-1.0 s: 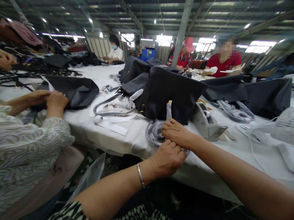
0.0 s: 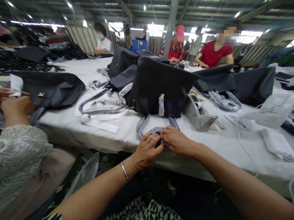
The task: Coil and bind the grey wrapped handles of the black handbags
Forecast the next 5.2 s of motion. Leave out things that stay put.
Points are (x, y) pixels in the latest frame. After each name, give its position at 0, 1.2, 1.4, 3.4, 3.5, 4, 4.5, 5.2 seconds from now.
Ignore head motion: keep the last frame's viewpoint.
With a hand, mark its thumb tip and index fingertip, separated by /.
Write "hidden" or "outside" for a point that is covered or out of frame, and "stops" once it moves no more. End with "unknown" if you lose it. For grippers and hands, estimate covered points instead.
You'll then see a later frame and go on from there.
black handbag with grey wrapped handles: (163, 88) (161, 91) (161, 76) (165, 89) stops
coiled grey wrapped strap: (159, 135) (160, 137) (155, 125) (157, 129) (155, 128) (157, 128) (158, 131) (156, 129)
left hand: (160, 149)/(165, 145) (162, 147)/(168, 138) (157, 135)/(164, 128) (159, 140)/(159, 132) (159, 138)/(159, 131) (157, 137)/(159, 131) (158, 142)/(159, 135) (154, 139)/(157, 136)
right hand: (164, 143)/(163, 143) (165, 74)/(168, 73) (171, 62)/(175, 64) (158, 131)/(153, 127) (169, 137)/(165, 133) (176, 138)/(174, 136) (179, 136)/(174, 130) (185, 125)/(182, 125)

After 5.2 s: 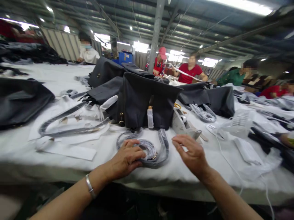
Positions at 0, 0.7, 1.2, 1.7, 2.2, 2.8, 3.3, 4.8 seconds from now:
coiled grey wrapped strap: (144, 151) (133, 146) (126, 143) (134, 145) (132, 157) (142, 166) (142, 166) hidden
short paper strip: hidden hidden hidden (76, 113) (120, 114) (154, 186) (149, 172) (208, 139)
long white paper strip: hidden (88, 139) (78, 133) (65, 130) (60, 143) hidden hidden hidden
right hand: (177, 146)/(173, 145) (107, 134)/(110, 139) (99, 128)/(95, 130) (90, 126)/(92, 127) (122, 108)/(122, 105) (156, 182)/(143, 168) (160, 175)/(159, 155) (213, 150)/(208, 149)

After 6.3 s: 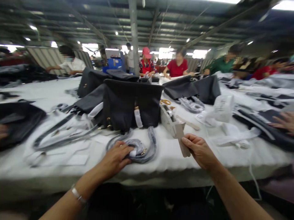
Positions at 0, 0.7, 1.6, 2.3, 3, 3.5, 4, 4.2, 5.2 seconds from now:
coiled grey wrapped strap: (133, 149) (130, 143) (128, 145) (128, 147) (125, 147) (124, 147) (124, 147) (125, 148) (127, 150)
short paper strip: (180, 131) (136, 166) (129, 166) (129, 169) (128, 170) (128, 170) (128, 170) (128, 170) (131, 165)
long tan paper strip: (184, 145) (138, 166) (166, 163) (164, 160) stops
left hand: (129, 159)/(134, 152) (129, 152)/(131, 146) (130, 153)/(133, 147) (129, 158)/(132, 151) (127, 161)/(131, 153) (129, 160)/(131, 152) (128, 160)/(129, 151) (128, 160)/(129, 153) (128, 159)/(130, 149)
right hand: (181, 139)/(181, 143) (139, 158)/(136, 160) (163, 159)/(161, 160) (128, 176)/(128, 177) (132, 149)/(134, 151) (133, 146)/(135, 148) (130, 147)/(133, 147) (132, 147)/(133, 145) (133, 169)/(131, 167)

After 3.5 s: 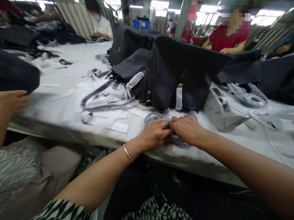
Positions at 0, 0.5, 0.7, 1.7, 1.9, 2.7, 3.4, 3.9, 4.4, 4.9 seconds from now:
short paper strip: (169, 149) (169, 149) (169, 149) (173, 145) (172, 144) (172, 133) (174, 135) stops
left hand: (170, 139)/(172, 133) (170, 140)/(171, 132) (170, 140)/(171, 134) (169, 139)/(172, 130) (169, 138)/(172, 130) (172, 136)/(174, 130) (170, 138)/(175, 130) (173, 139)/(175, 131) (173, 133)/(174, 131) (174, 132)/(175, 132)
right hand: (174, 127)/(175, 130) (171, 127)/(172, 127) (174, 128)/(173, 126) (180, 152)/(175, 148) (176, 149)/(174, 147) (176, 145)/(176, 145) (176, 145)/(172, 144) (178, 136)/(176, 137) (180, 133)/(179, 135) (180, 133)/(177, 135)

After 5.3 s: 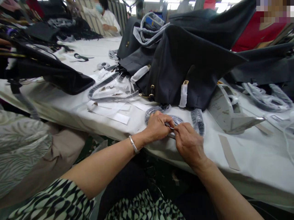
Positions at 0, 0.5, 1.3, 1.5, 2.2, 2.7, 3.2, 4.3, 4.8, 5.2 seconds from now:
left hand: (172, 128)/(173, 129) (171, 131)/(172, 132) (165, 134)/(177, 137) (166, 132)/(176, 135) (169, 131)/(177, 134) (168, 132)/(175, 135) (168, 135)/(173, 135) (167, 134)/(172, 135) (168, 134)/(171, 132) (166, 134)/(174, 130)
right hand: (178, 130)/(174, 132) (174, 137)/(172, 136) (176, 135)/(173, 135) (175, 136)/(171, 136) (241, 108)/(245, 112) (271, 117)/(266, 122) (210, 132)/(203, 132) (175, 133)/(177, 136) (176, 136)/(176, 137) unknown

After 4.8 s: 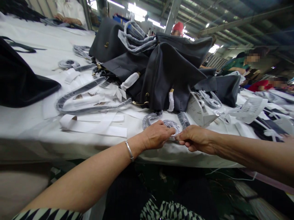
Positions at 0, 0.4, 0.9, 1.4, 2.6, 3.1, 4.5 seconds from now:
coiled grey wrapped strap: (170, 129) (170, 129) (171, 130) (170, 130) (171, 129) (176, 116) (179, 137)
short paper strip: (175, 134) (174, 134) (173, 137) (172, 137) (171, 135) (179, 115) (183, 145)
left hand: (169, 138)/(171, 136) (167, 138)/(173, 134) (167, 139)/(171, 140) (170, 139)/(173, 139) (168, 136)/(173, 135) (187, 117)/(181, 113) (180, 152)/(185, 141)

